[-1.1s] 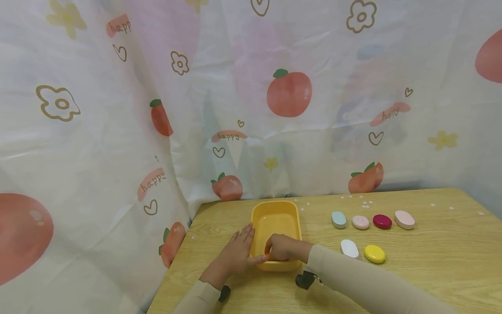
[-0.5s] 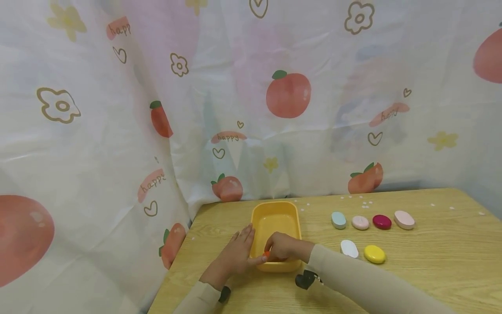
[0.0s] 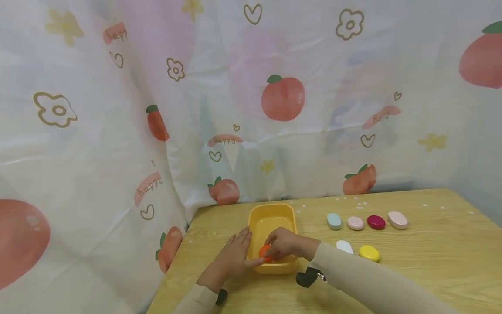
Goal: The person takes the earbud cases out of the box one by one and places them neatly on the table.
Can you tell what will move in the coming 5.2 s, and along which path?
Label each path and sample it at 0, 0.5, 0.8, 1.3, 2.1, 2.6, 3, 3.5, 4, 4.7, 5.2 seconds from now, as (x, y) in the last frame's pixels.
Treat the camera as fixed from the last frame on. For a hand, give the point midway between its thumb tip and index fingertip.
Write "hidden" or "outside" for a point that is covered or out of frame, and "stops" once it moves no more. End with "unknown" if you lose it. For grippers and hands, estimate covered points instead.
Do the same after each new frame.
orange earbud case: (266, 253) (272, 247) (282, 241) (305, 235) (334, 237) (351, 236) (365, 242) (376, 245) (387, 247) (393, 251) (395, 253)
right hand: (273, 251) (280, 245) (290, 239) (311, 233) (340, 235) (359, 235) (372, 238) (383, 241) (393, 242) (399, 246) (401, 248)

